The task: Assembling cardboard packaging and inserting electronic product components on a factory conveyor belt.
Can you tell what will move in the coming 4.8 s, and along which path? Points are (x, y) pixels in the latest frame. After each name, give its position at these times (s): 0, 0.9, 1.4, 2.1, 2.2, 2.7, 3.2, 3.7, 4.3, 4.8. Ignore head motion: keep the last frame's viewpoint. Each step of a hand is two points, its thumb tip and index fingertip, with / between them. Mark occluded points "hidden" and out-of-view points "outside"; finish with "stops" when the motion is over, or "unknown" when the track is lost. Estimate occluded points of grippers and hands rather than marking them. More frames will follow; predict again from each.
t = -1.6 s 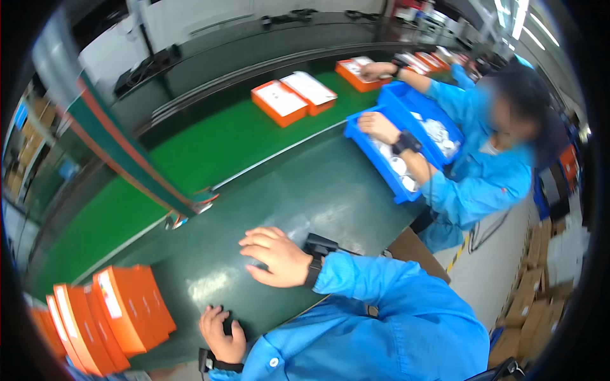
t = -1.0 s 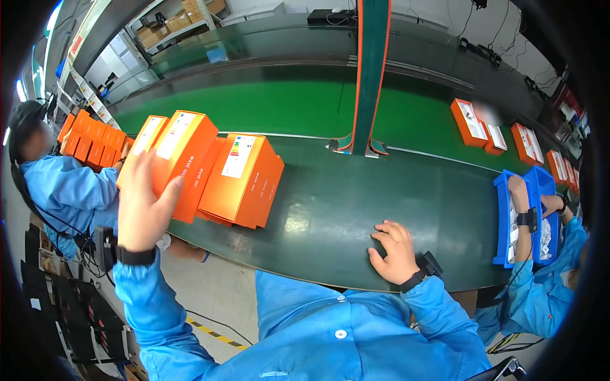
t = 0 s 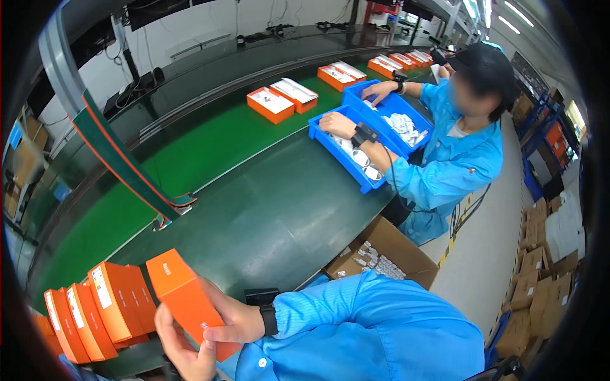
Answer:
orange phone box lid: (191, 303) (212, 293) (256, 235) (268, 230) (268, 230) (268, 230) (253, 225) (260, 204) (225, 135) (251, 114)
orange box base with white tray: hidden (198, 288) (198, 299) (231, 290) (235, 289) (240, 272) (254, 260) (251, 243) (197, 146) (220, 126)
white cardboard insert: hidden hidden (209, 285) (247, 274) (251, 273) (287, 220) (282, 220) (275, 203) (225, 122) (247, 106)
left hand: (208, 330)/(171, 303) (217, 319)/(198, 280) (175, 318)/(186, 289) (216, 300)/(231, 278) (220, 300)/(235, 276) (218, 280)/(230, 266) (232, 272)/(224, 260) (215, 328)/(205, 317) (226, 327)/(214, 319) (222, 319)/(212, 310)
right hand: (205, 338)/(185, 272) (232, 296)/(226, 249) (263, 242)/(266, 202) (263, 285)/(253, 266) (260, 287)/(250, 269) (297, 230)/(282, 208) (280, 261)/(276, 218) (274, 237)/(264, 198) (203, 142)/(214, 118) (226, 187)/(225, 174)

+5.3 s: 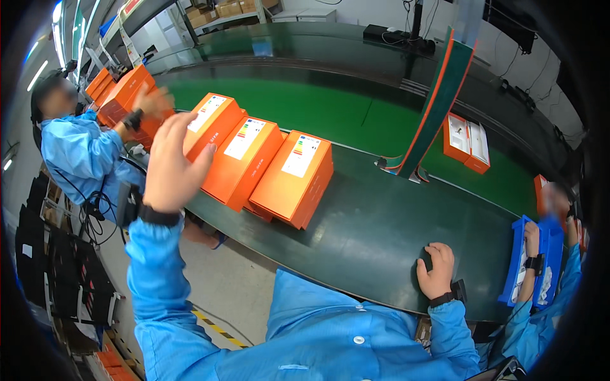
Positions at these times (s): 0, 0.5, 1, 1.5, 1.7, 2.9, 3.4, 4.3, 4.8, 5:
orange phone box lid: (210, 127) (211, 136) (393, 284) (383, 286) (384, 278) (454, 251) (454, 251) (445, 234) (506, 184) (495, 151)
orange box base with white tray: hidden hidden hidden hidden hidden (394, 261) (395, 257) (422, 252) (485, 192) (475, 157)
white cardboard insert: hidden hidden hidden hidden hidden (419, 262) (456, 251) (458, 240) (516, 190) (504, 156)
left hand: (204, 149)/(197, 121) (216, 159)/(196, 108) (368, 317)/(376, 263) (365, 316)/(378, 271) (370, 302)/(377, 261) (358, 261)/(377, 245) (359, 244)/(377, 238) (389, 243)/(389, 229) (332, 264)/(339, 249) (327, 270)/(331, 257)
right hand: (422, 264)/(428, 251) (423, 262)/(435, 243) (381, 323)/(404, 259) (369, 322)/(410, 263) (382, 308)/(411, 251) (393, 289)/(413, 256) (454, 264)/(461, 239) (424, 266)/(451, 239) (484, 210)/(509, 191) (482, 171)/(501, 159)

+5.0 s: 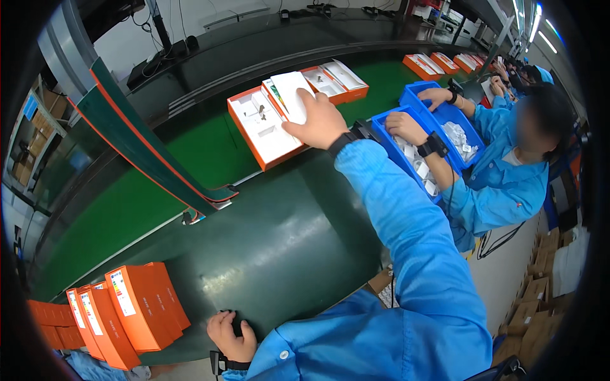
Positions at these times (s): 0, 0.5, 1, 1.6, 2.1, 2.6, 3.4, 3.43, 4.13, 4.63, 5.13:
orange phone box lid: (281, 100) (260, 108) (322, 143) stops
orange box base with white tray: (263, 127) (236, 117) (285, 159) stops
white cardboard insert: (294, 95) (260, 95) (318, 131) stops
orange phone box lid: (106, 327) (106, 327) (106, 327) (106, 327) (106, 327) (109, 320) (113, 329) (113, 331) (250, 330) (254, 324) (248, 319)
left hand: (242, 327)/(232, 317) (249, 329)/(239, 320) (244, 324)/(238, 318) (162, 325)/(130, 307) (116, 338)/(89, 323) (111, 331)/(90, 319) (123, 337)/(93, 322) (124, 339)/(92, 324) (267, 365)/(229, 317) (254, 355)/(243, 316) (283, 348)/(260, 314)
right hand: (288, 126)/(303, 93) (258, 119)/(276, 95) (259, 244)/(253, 224) (282, 279)/(272, 261) (276, 281)/(267, 264) (276, 280)/(266, 263) unknown

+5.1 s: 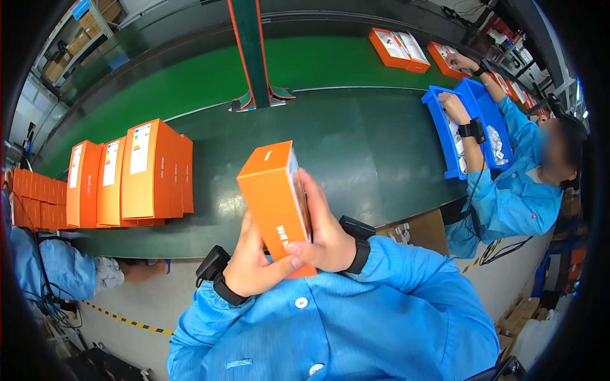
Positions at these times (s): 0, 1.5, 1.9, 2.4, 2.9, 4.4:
orange phone box lid: (277, 208) (289, 198) (345, 159) (343, 161) (343, 161) (371, 111)
orange box base with white tray: hidden (248, 194) (234, 199) (258, 211) (272, 215) (328, 130)
white cardboard insert: hidden hidden (249, 190) (279, 205) (300, 203) (372, 108)
left hand: (299, 258)/(287, 211) (271, 228)/(270, 186) (217, 216)/(238, 186) (253, 220)/(272, 193) (273, 224)/(289, 198) (247, 235)/(238, 217)
right hand: (289, 247)/(298, 174) (301, 218)/(302, 160) (350, 166)/(362, 127) (299, 227)/(297, 188) (333, 201)/(330, 186) (364, 132)/(392, 98)

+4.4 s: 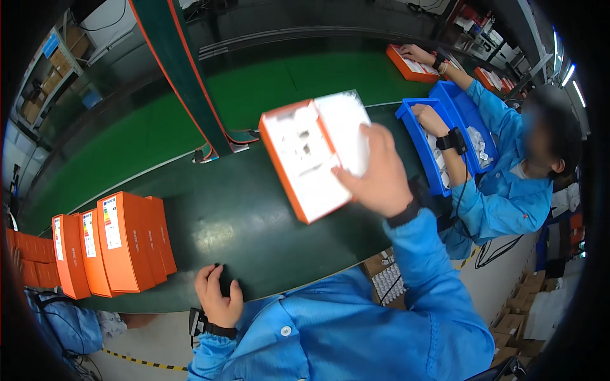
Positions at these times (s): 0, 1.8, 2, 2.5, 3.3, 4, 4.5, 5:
orange phone box lid: (343, 138) (326, 72) stops
orange box base with white tray: (302, 160) (294, 74) stops
white cardboard insert: (345, 129) (323, 64) stops
orange phone box lid: hidden (54, 266) (54, 266) (58, 273) (282, 277) (276, 261) (269, 228) (241, 208)
left hand: (234, 284)/(222, 268) (131, 293)/(130, 295) (67, 267)/(65, 268) (69, 277)/(44, 253) (274, 319)/(248, 267) (255, 318)/(222, 251) (208, 304)/(234, 259) (212, 308)/(230, 252)
right hand: (337, 169)/(364, 126) (290, 214)/(284, 200) (286, 214)/(281, 198) (282, 213)/(279, 196) (298, 313)/(280, 233) (296, 294)/(279, 216) (260, 248)/(273, 197) (277, 274)/(263, 239)

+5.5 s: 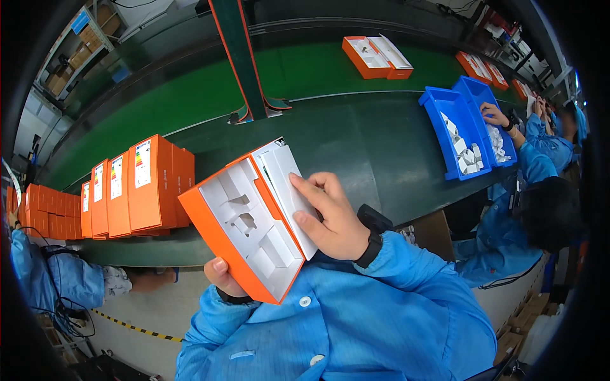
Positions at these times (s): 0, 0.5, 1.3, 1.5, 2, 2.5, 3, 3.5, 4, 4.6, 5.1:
orange phone box lid: (274, 181) (314, 146) (334, 57) (334, 53) (361, 52) stops
orange box base with white tray: (242, 229) (285, 179) (306, 55) (305, 54) (333, 48) stops
white cardboard insert: (292, 195) (326, 146) (334, 45) (333, 44) (360, 44) stops
orange phone box lid: (152, 183) (152, 183) (152, 183) (152, 183) (152, 183) (152, 183) (163, 173) (291, 204) (288, 214) (290, 203) (338, 154)
left hand: (215, 260)/(242, 207) (252, 233)/(266, 202) (251, 247)/(241, 229) (250, 244)/(240, 228) (223, 259)/(226, 245) (184, 209)/(159, 182) (170, 192)/(150, 166) (283, 258)/(250, 203) (273, 251)/(272, 201) (263, 240)/(256, 190) (216, 223)/(238, 196)
right hand: (299, 220)/(296, 175) (320, 193)/(335, 137) (320, 58)/(338, 42) (320, 57)/(337, 41) (329, 186)/(324, 173) (317, 196)/(315, 181) (311, 196)/(309, 182) (288, 254)/(282, 176) (295, 248)/(306, 171) (299, 227)/(307, 162) (330, 169)/(351, 132)

